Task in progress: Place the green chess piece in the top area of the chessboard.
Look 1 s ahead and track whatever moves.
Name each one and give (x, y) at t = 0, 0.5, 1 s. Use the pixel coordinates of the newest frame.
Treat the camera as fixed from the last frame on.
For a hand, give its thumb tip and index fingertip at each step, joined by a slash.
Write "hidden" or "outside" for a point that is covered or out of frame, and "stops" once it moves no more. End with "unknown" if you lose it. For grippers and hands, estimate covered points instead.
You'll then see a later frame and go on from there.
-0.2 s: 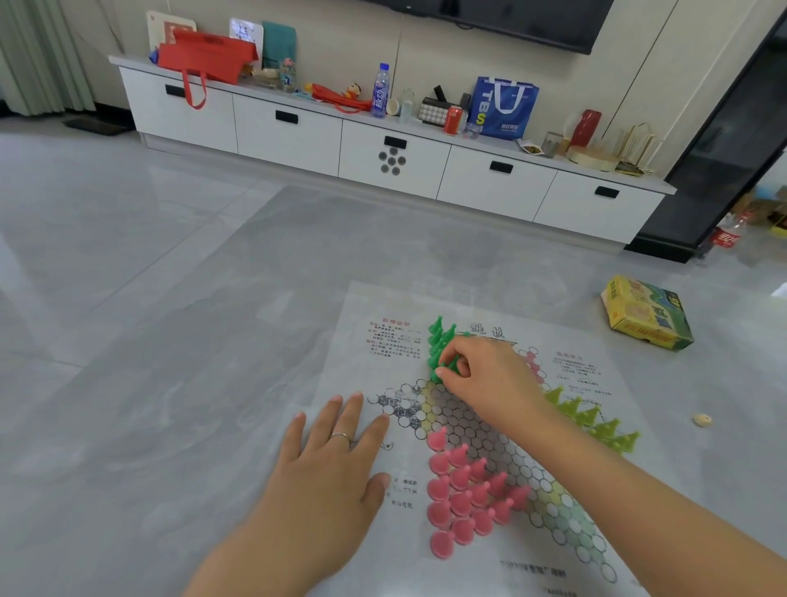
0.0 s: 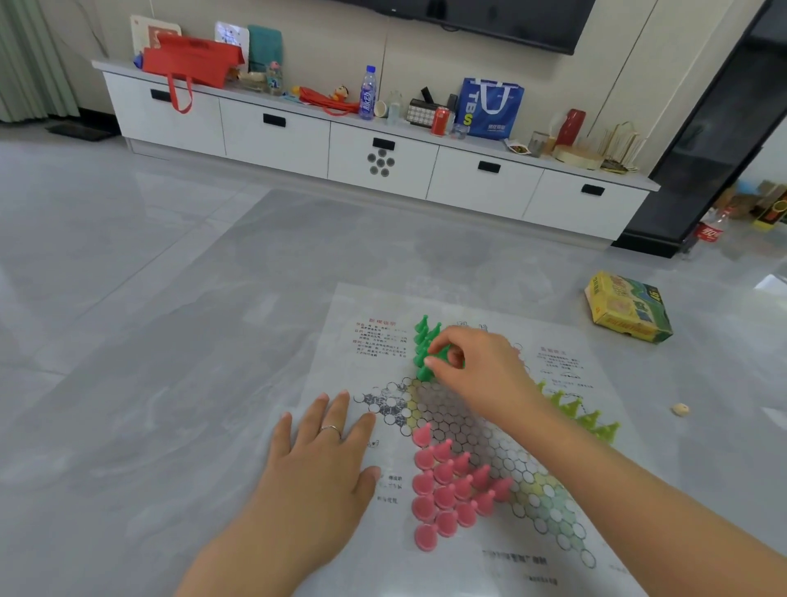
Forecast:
left hand: (375, 448)/(376, 390) (384, 426)/(382, 374) (389, 430)/(384, 375)
right hand: (425, 353)/(424, 352) (688, 417)/(665, 391) (544, 384)/(531, 369)

